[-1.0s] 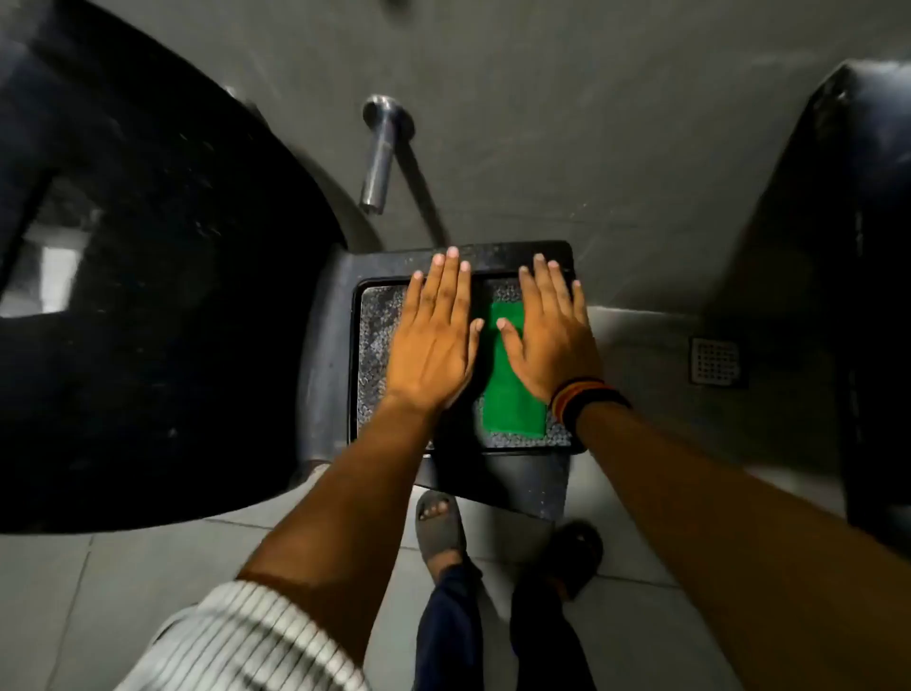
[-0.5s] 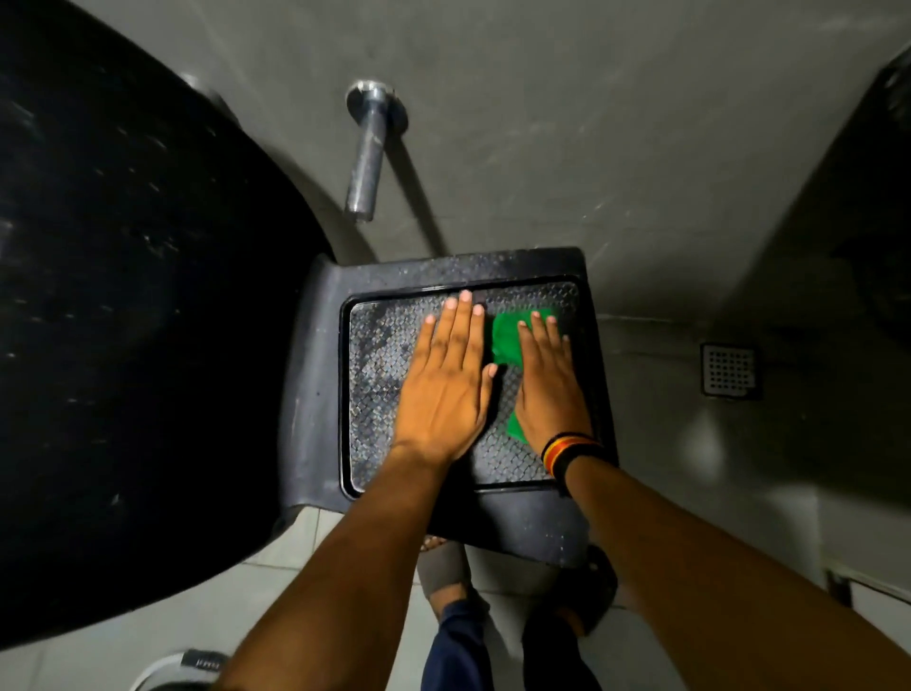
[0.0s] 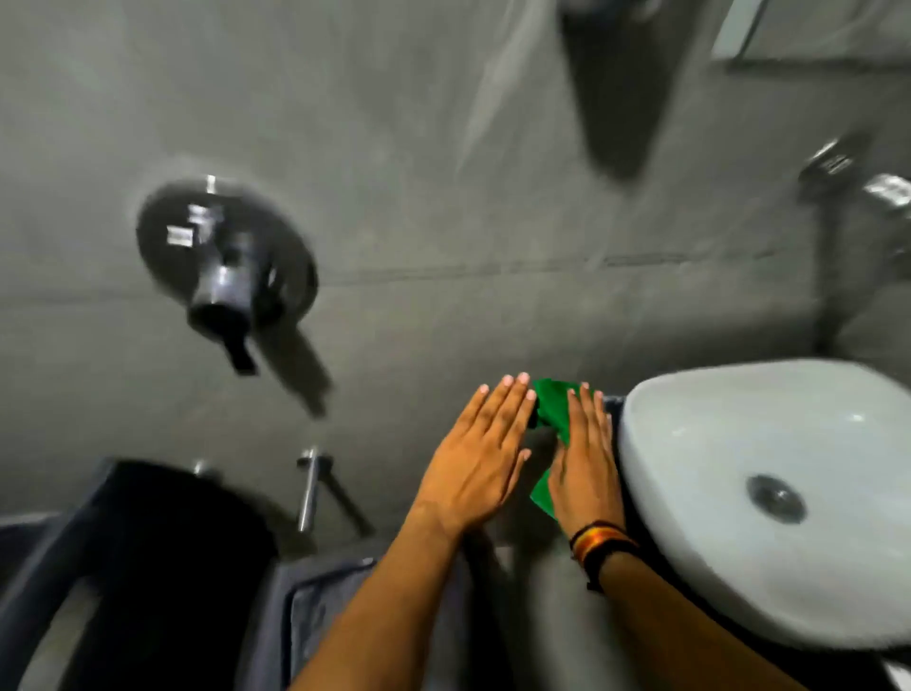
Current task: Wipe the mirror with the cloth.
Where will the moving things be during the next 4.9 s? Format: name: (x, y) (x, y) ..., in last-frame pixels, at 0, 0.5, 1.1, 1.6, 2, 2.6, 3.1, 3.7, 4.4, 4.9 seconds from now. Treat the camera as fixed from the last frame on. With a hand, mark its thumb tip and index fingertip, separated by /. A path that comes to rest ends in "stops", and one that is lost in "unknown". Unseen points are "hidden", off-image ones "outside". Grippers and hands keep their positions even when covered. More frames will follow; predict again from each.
green cloth: (559, 432) hidden outside outside hidden hidden hidden hidden outside outside
left hand: (524, 450)/(523, 391) outside unknown

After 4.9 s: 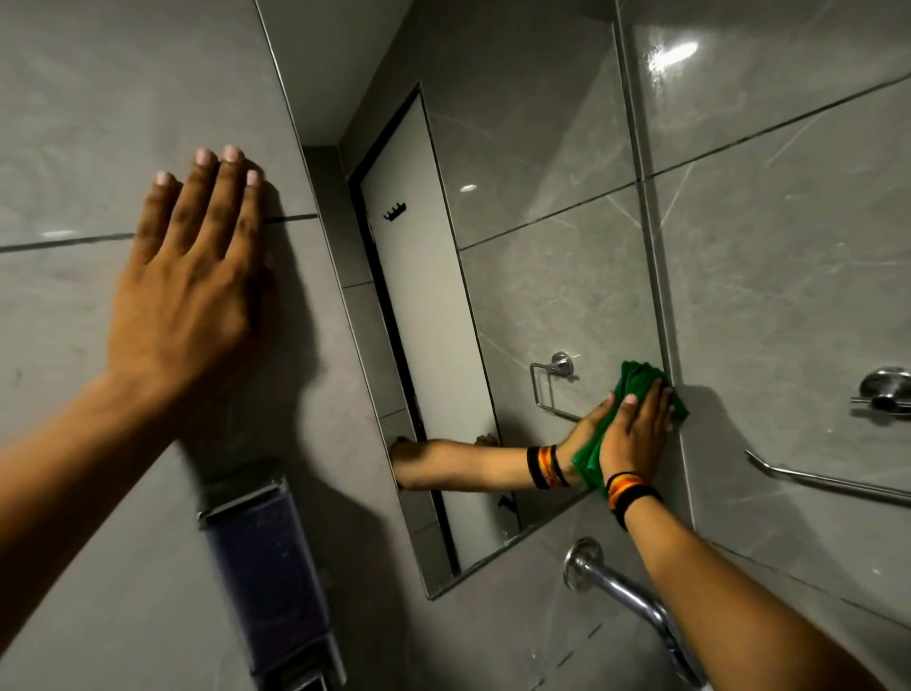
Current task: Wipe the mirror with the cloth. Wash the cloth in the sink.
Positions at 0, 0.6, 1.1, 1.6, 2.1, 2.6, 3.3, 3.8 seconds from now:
green cloth: (635, 413) (459, 502) (435, 441) (362, 228) (139, 218) (46, 603) outside outside
left hand: (270, 258)/(247, 165) (270, 259)/(244, 165) (263, 251)/(242, 164) (181, 251)/(163, 150) outside outside outside outside
right hand: (634, 399)/(658, 385) (434, 518)/(460, 467) (405, 448)/(435, 396) (342, 222)/(356, 166) (134, 222)/(115, 111) (48, 608)/(28, 494) outside outside

